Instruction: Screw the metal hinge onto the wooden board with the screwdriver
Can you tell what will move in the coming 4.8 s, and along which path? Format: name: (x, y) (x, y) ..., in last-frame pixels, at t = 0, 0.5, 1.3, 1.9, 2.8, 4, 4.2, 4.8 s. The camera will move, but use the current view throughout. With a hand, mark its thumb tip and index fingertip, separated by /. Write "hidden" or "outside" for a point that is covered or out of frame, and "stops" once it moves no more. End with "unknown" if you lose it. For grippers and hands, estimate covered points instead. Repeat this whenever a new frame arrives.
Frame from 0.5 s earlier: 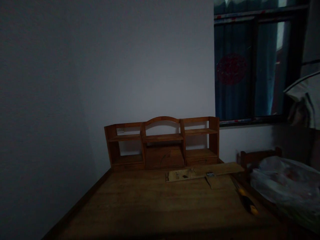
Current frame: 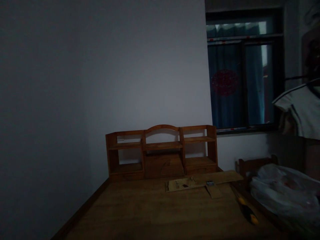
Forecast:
yellow and black screwdriver: (244, 206) (241, 203) (246, 204) (246, 205) (221, 193) (181, 180) (180, 179) (177, 179)
wooden board with metal hinge: (205, 181) (205, 181) (199, 184) (183, 188) (161, 192) stops

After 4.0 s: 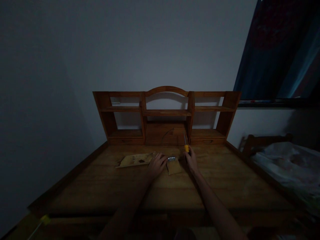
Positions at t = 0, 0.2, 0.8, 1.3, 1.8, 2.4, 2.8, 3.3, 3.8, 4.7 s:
yellow and black screwdriver: (187, 148) (185, 148) (182, 147) (176, 119) (171, 129) (168, 133) (168, 133) (168, 133) stops
left hand: (167, 160)/(169, 158) (166, 160)/(169, 158) (167, 161)/(169, 158) (160, 143)/(161, 143) (166, 149)/(169, 145) (167, 151)/(171, 147) (168, 151)/(171, 147) (167, 151)/(170, 146) stops
right hand: (185, 151)/(184, 147) (184, 152)/(185, 145) (183, 151)/(184, 146) (178, 122)/(178, 113) (170, 130)/(173, 125) (168, 133)/(171, 129) (167, 132)/(171, 129) (165, 132)/(170, 128) (163, 132)/(168, 127) (161, 128)/(169, 127)

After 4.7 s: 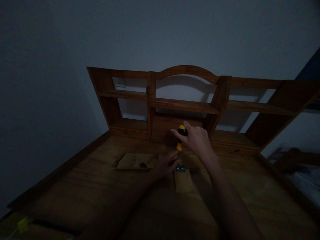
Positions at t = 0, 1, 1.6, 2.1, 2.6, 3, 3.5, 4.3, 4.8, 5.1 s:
left hand: (178, 162)/(180, 152) (175, 156)/(179, 152) (175, 159)/(179, 157) (174, 160)/(180, 159) (174, 160)/(180, 159) (175, 163)/(180, 163) (174, 163)/(180, 163) (177, 166)/(178, 167) (178, 166)/(178, 167) (177, 166)/(180, 162)
right hand: (173, 131)/(185, 129) (181, 137)/(175, 123) (177, 136)/(177, 131) (180, 137)/(176, 129) (180, 138)/(178, 131) (177, 137)/(177, 131) (178, 136)/(177, 130) stops

